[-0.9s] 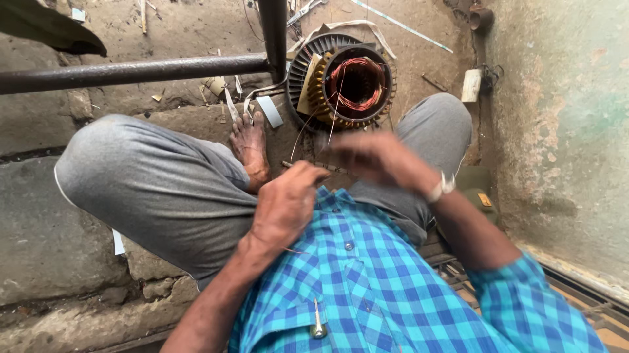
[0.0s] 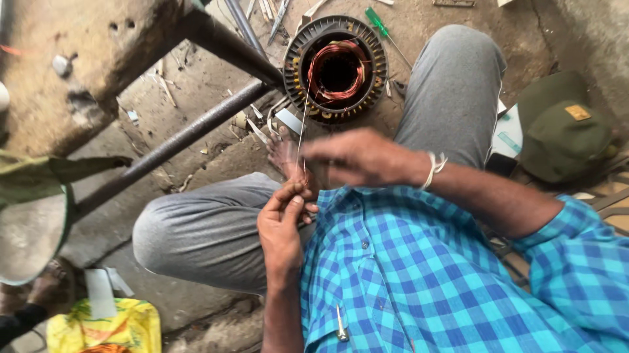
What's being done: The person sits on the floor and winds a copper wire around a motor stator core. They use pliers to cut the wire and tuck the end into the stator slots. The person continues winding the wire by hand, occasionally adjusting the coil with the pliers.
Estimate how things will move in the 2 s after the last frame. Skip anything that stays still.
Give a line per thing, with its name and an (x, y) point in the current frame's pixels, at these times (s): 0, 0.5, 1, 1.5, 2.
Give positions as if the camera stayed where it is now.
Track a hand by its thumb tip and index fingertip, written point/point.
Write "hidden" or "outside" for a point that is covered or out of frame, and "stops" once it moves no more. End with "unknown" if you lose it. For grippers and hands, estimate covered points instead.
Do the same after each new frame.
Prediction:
copper wire strand: (303, 132) (307, 80) outside outside outside
metal scissors: hidden hidden hidden (514, 87) (446, 106)
left hand: (300, 195)/(301, 180) (259, 204)/(256, 188) (304, 180)/(301, 155) (286, 22)/outside (252, 7)/(242, 9)
right hand: (327, 162)/(301, 140) (354, 138)/(339, 108) unknown

